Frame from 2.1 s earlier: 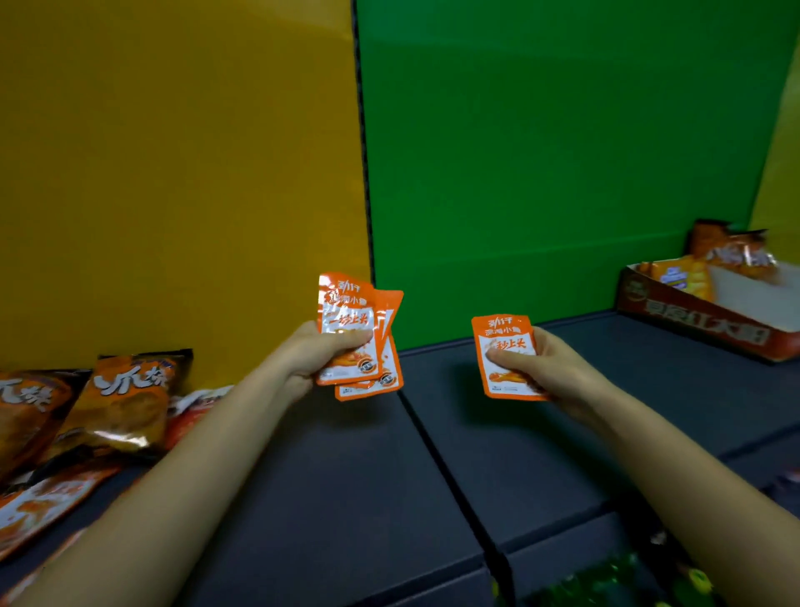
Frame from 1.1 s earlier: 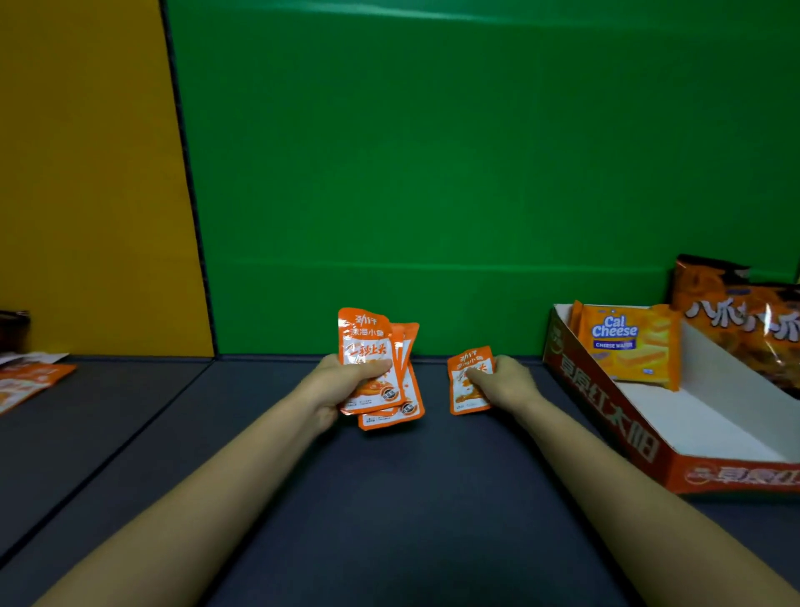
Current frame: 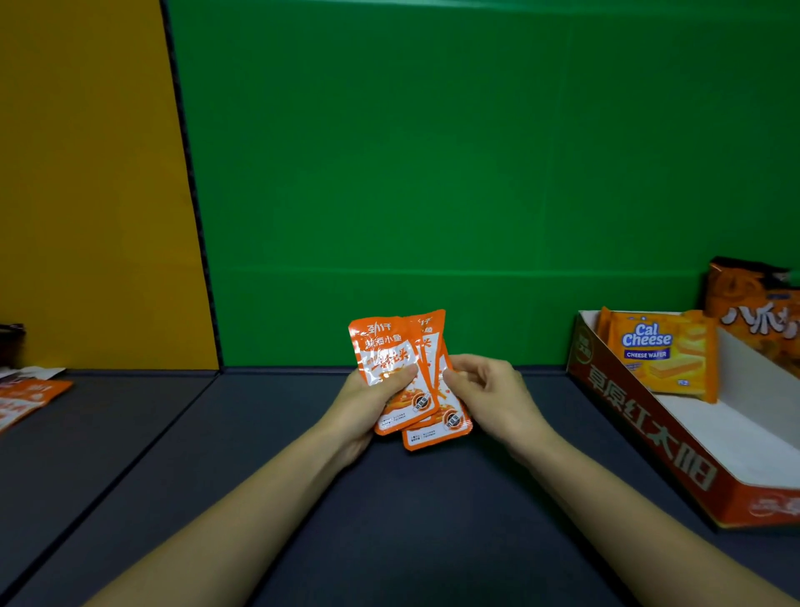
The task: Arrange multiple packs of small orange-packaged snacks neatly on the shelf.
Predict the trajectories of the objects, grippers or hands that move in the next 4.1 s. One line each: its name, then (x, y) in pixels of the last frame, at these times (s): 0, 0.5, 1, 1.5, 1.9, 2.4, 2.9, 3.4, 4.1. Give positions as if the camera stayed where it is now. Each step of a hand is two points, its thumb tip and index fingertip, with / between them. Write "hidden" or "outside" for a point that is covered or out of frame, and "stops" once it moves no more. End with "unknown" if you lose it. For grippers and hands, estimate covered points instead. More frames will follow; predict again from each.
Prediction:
bunch of small orange snack packets: (398, 375) (389, 374) (400, 381) (403, 381) (415, 385) (406, 384) (410, 391) (412, 392) (425, 393)
small orange snack packet: (441, 388) (533, 364) (516, 394) stops
small orange snack packet: hidden hidden hidden hidden (457, 369) (544, 378) (548, 387) (547, 380) (556, 402)
left hand: (418, 368)/(420, 360) (410, 368)/(409, 360) (418, 377)/(416, 370) (422, 378)/(422, 368) (440, 385)/(443, 369) (428, 380)/(428, 371) (434, 388)/(435, 380) (435, 389)/(436, 383) (449, 390)/(453, 379)
right hand: (441, 369)/(429, 366) (551, 351)/(547, 347) (536, 377)/(530, 379) (533, 360)/(539, 372) (450, 367)/(438, 378) (565, 355)/(562, 363) (580, 375)/(576, 359) (521, 394)/(527, 369) (462, 367)/(441, 386)

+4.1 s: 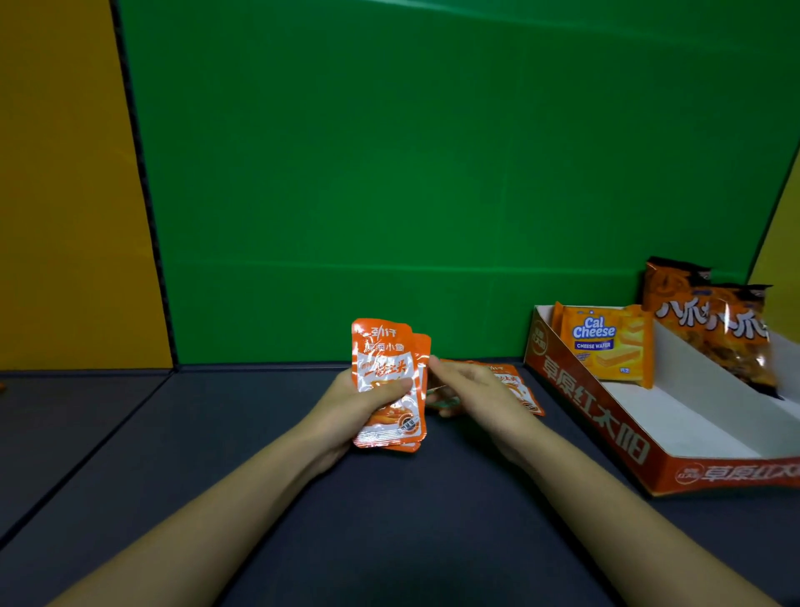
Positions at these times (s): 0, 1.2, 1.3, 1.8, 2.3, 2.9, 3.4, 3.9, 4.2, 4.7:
bunch of small orange snack packets: (389, 383) (410, 378) (455, 385) (502, 431) (502, 450) hidden hidden hidden hidden hidden
left hand: (412, 381)/(416, 370) (408, 367)/(410, 377) (446, 369)/(455, 383) (494, 405)/(456, 411) (407, 385)/(379, 376) outside outside outside outside outside
right hand: (425, 359)/(405, 377) (483, 350)/(507, 380) (502, 348)/(532, 383) (534, 373)/(544, 381) (472, 399)/(466, 389) outside outside outside outside outside

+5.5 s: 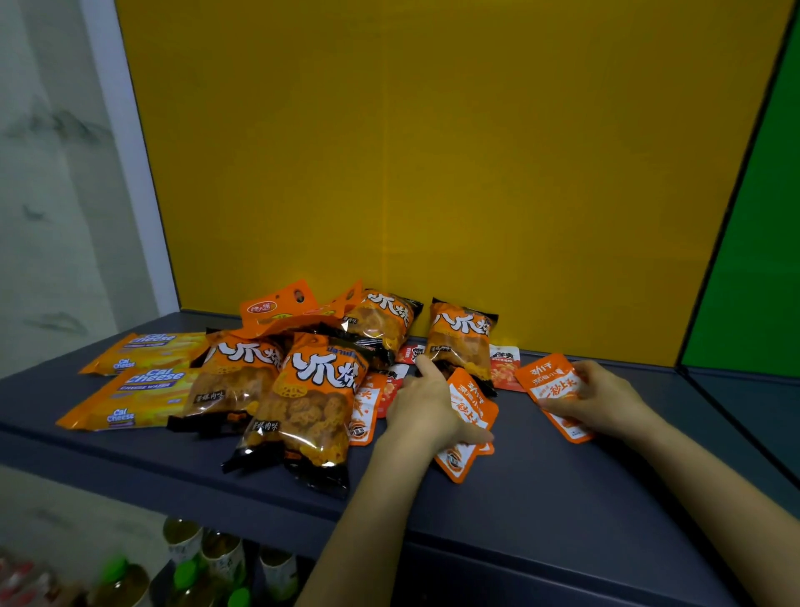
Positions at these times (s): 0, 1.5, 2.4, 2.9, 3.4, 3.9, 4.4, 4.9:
small orange snack packet: (559, 395) (556, 396) (556, 395) (513, 426) (493, 445) outside hidden outside
bunch of small orange snack packets: (465, 421) (416, 430) (426, 434) (433, 437) (429, 433) (573, 445) outside outside
left hand: (491, 433)/(422, 358) (429, 416)/(396, 406) (440, 426)/(391, 388) (449, 437)/(386, 377) (450, 436)/(421, 398) (589, 443)/(585, 428) outside outside
right hand: (535, 399)/(567, 366) (535, 401)/(565, 363) (535, 402)/(566, 365) (499, 421)/(516, 406) (477, 428)/(495, 413) (758, 482)/(765, 456) outside outside

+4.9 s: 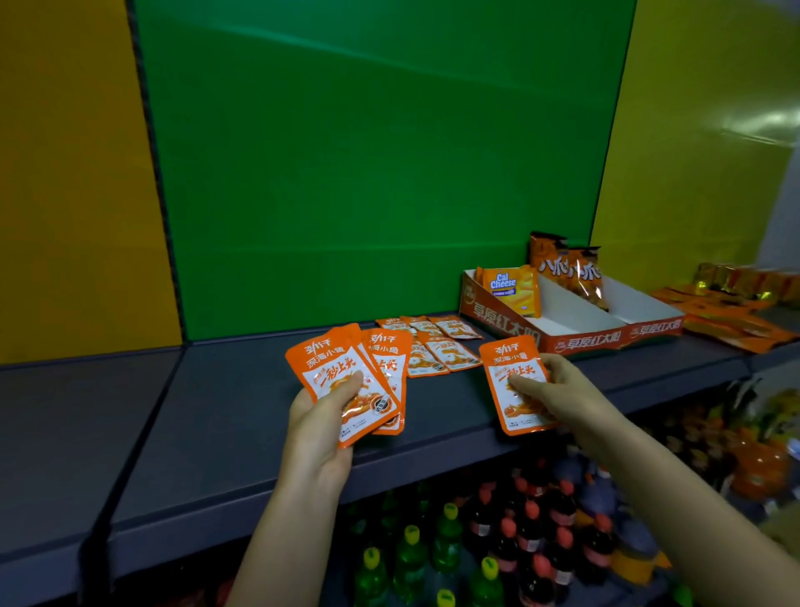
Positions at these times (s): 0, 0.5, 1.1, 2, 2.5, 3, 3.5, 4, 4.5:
small orange snack packet: (519, 384) (496, 341) (493, 339) (540, 322) stops
bunch of small orange snack packets: (352, 382) (416, 353) (429, 363) (445, 356) (438, 357) (447, 359) (448, 360) (479, 366) (446, 379)
small orange snack packet: hidden hidden hidden (478, 349) (518, 358) (519, 373) (522, 377) hidden hidden
small orange snack packet: hidden hidden hidden hidden hidden hidden hidden (504, 362) (493, 375)
left hand: (365, 373)/(359, 363) (425, 344)/(419, 336) (437, 355)/(431, 350) (458, 350)/(454, 340) (453, 348)/(445, 340) (460, 350)/(453, 340) (462, 352)/(453, 341) (497, 355)/(480, 337) (457, 369)/(425, 355)
right hand: (507, 377)/(518, 362) (484, 337)/(490, 327) (474, 338)/(481, 332) (472, 345)/(462, 346) (523, 342)/(512, 343) (521, 351)/(510, 354) (528, 348)/(528, 351) (490, 334)/(502, 366) (490, 344)/(516, 367)

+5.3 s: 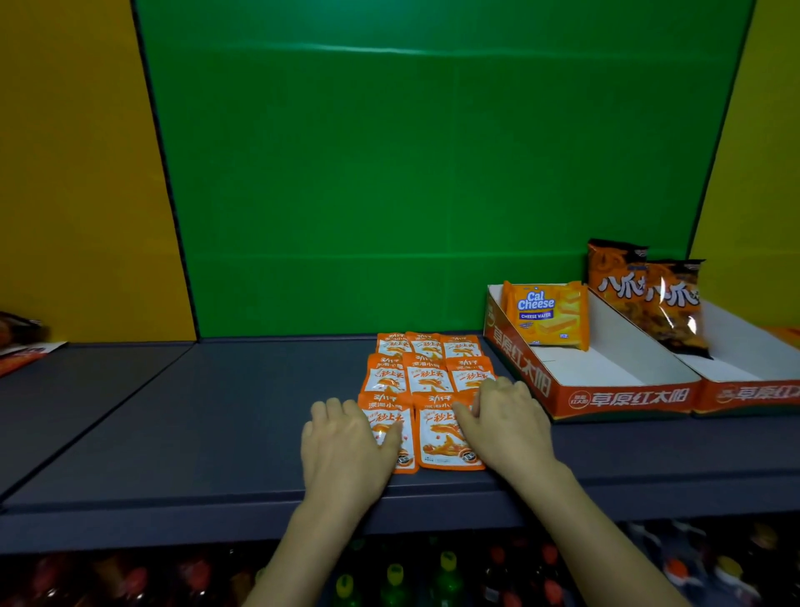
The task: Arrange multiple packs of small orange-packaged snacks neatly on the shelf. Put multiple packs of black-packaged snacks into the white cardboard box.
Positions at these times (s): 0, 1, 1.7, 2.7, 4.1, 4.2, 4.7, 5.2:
bunch of small orange snack packets: (389, 433) hidden hidden hidden hidden hidden (355, 455) hidden
black and orange snack bag: hidden outside outside outside (99, 547) (196, 576) (593, 460) (698, 328)
left hand: (400, 409)/(361, 405) outside outside outside (43, 603)/(122, 451) outside/(199, 474) (630, 475)/(552, 391) (741, 333)/(658, 286)
right hand: (455, 390)/(476, 394) outside outside outside outside outside outside outside

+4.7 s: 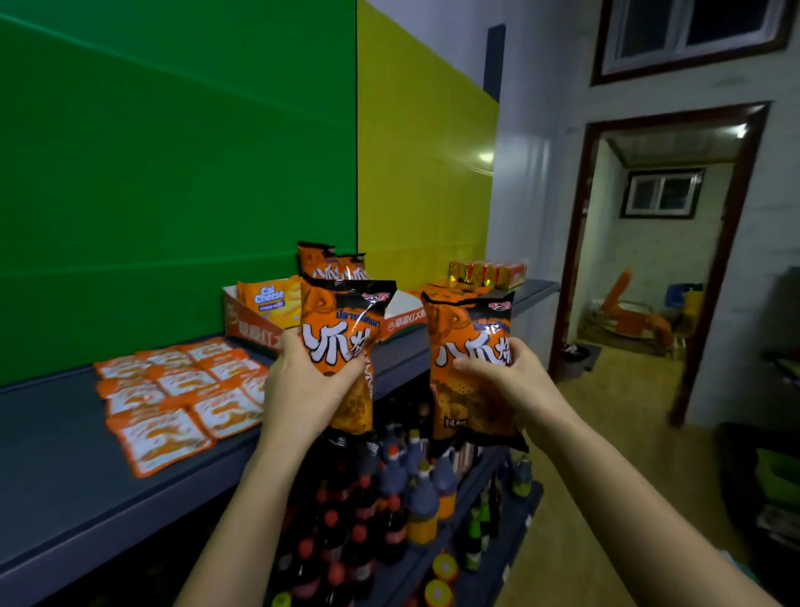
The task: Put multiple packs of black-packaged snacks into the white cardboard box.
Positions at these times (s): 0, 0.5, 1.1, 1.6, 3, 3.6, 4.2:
black and orange snack bag: (342, 357) (371, 284) (361, 247) (352, 260) (358, 286) (370, 282) hidden
black and orange snack bag: (472, 367) (450, 276) (382, 267) (372, 285) (371, 286) (392, 276) hidden
left hand: (361, 352)/(311, 328) (388, 282)/(348, 264) (380, 246)/(340, 239) (362, 260)/(335, 252) (361, 280)/(326, 252) (353, 265)/(336, 275) (141, 406)/(91, 435)
right hand: (452, 360)/(475, 339) (442, 268)/(451, 259) (376, 263)/(382, 254) (370, 279)/(369, 270) (368, 279)/(371, 269) (382, 256)/(377, 244) (212, 382)/(171, 373)

